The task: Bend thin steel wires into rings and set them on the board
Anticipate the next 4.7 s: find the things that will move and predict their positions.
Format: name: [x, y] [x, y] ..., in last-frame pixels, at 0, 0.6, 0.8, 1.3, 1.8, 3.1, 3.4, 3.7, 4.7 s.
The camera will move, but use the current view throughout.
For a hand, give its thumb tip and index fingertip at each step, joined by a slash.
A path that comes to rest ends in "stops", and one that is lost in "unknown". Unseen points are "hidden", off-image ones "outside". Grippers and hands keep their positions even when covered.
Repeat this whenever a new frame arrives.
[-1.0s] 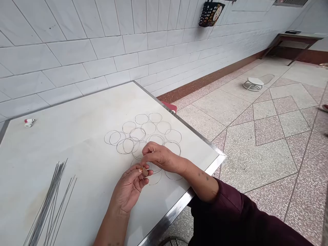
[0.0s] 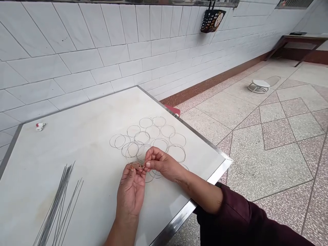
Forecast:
thin steel wire ring: [146, 156] [144, 155] [145, 155] [148, 163] [154, 171] [153, 179] [153, 180] [152, 177] [148, 180]
left hand: [136, 166]/[134, 170] [131, 165]/[129, 168] [131, 165]/[129, 168] [138, 164]/[141, 168] [147, 169]/[148, 171] [145, 167]/[150, 171] [145, 168]/[150, 172] [138, 163]/[151, 161] [137, 162]/[151, 157]
right hand: [146, 164]/[147, 159] [140, 167]/[143, 166] [141, 166]/[143, 166] [148, 155]/[146, 148] [150, 164]/[146, 163] [151, 166]/[148, 169] [152, 165]/[147, 170] [151, 163]/[148, 165] [149, 167]/[144, 169]

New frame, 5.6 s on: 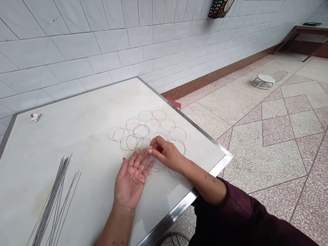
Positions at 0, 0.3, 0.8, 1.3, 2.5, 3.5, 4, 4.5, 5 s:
thin steel wire ring: [141, 168] [140, 167] [142, 160] [160, 140] stops
thin steel wire: [69, 206] [69, 206] [69, 206] [69, 206] [69, 206] [69, 206] outside outside hidden
left hand: [129, 157]/[137, 148] [128, 157]/[135, 148] [128, 156]/[136, 147] [129, 157]/[136, 148] [123, 155]/[129, 147] outside [66, 213]/[66, 202] [81, 206]/[72, 198] [82, 224]/[77, 210]
right hand: [148, 152]/[150, 148] [147, 159]/[149, 152] [151, 157]/[149, 155] [170, 140]/[168, 137] [164, 140]/[164, 132] [160, 221]/[159, 222] stops

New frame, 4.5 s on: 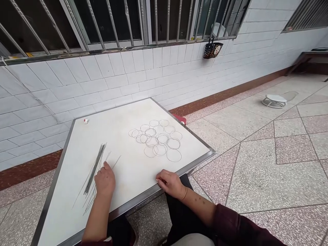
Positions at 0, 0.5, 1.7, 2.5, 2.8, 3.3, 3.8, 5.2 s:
thin steel wire: [107, 178] [108, 177] [150, 181] [140, 184] [135, 182] [141, 172] [147, 172] [142, 185]
left hand: [114, 166]/[110, 162] [116, 171]/[113, 165] [131, 198]/[131, 181] [135, 192]/[137, 188] [119, 192]/[119, 191] [97, 189]/[99, 184] unknown
right hand: [158, 180]/[157, 181] [159, 180]/[157, 181] [158, 178]/[159, 179] [154, 186]/[155, 186] [152, 183]/[151, 182] [165, 168]/[166, 170] [165, 168]/[167, 170] [151, 190]/[147, 190]

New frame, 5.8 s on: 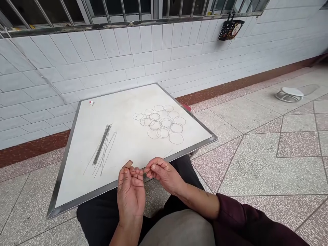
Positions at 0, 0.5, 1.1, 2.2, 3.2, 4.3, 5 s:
thin steel wire: [143, 171] [144, 176] [147, 176] [150, 188] [154, 206] [160, 209] [163, 211]
left hand: [127, 168]/[128, 163] [130, 174]/[132, 176] [130, 175]/[134, 181] [140, 185]/[151, 191] [143, 194]/[151, 210] [152, 201]/[157, 205] [154, 198]/[158, 209]
right hand: [151, 166]/[149, 167] [154, 172]/[148, 173] [163, 161]/[155, 157] [158, 184]/[143, 173] [155, 200]/[138, 193] [157, 198]/[150, 196] [157, 195]/[152, 196]

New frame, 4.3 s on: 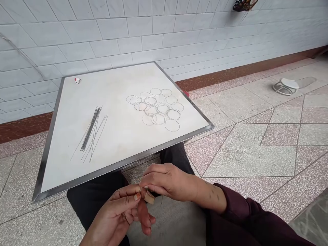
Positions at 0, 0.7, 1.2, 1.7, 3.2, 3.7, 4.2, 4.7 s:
thin steel wire: [151, 202] [154, 203] [155, 203] [159, 206] [156, 202] [157, 203] [158, 205] [157, 200]
left hand: [142, 194]/[148, 199] [144, 190]/[148, 201] [144, 191]/[147, 194] [148, 193]/[153, 197] [144, 197]/[144, 211] [145, 196]/[147, 205] [148, 197]/[153, 197] [146, 195]/[150, 197]
right hand: [147, 191]/[140, 187] [149, 186]/[142, 187] [149, 184]/[141, 187] [150, 187]/[142, 192] [147, 188]/[143, 187] [147, 191]/[141, 186] [149, 194]/[143, 195] [146, 190]/[141, 191]

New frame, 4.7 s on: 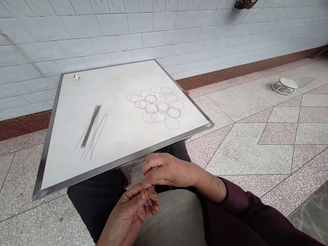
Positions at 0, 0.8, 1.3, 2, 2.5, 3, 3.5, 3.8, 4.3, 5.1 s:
thin steel wire: [159, 196] [147, 185] [148, 186] [130, 170] [131, 168] [129, 166] [128, 165] [131, 164] [134, 163] [135, 163]
left hand: [148, 191]/[152, 194] [138, 188]/[140, 182] [139, 194]/[145, 198] [121, 184]/[123, 181] [124, 180]/[124, 180] [124, 180]/[125, 180] [124, 176]/[124, 178] [128, 176]/[128, 173] [128, 175]/[131, 172] [129, 174]/[130, 174]
right hand: [148, 186]/[143, 187] [141, 177]/[140, 164] [142, 173]/[141, 171] [136, 191]/[133, 186] [137, 190]/[131, 186] [139, 181]/[139, 181] [137, 181]/[138, 177] [136, 182]/[137, 173] [136, 182]/[138, 177] [138, 182]/[140, 177]

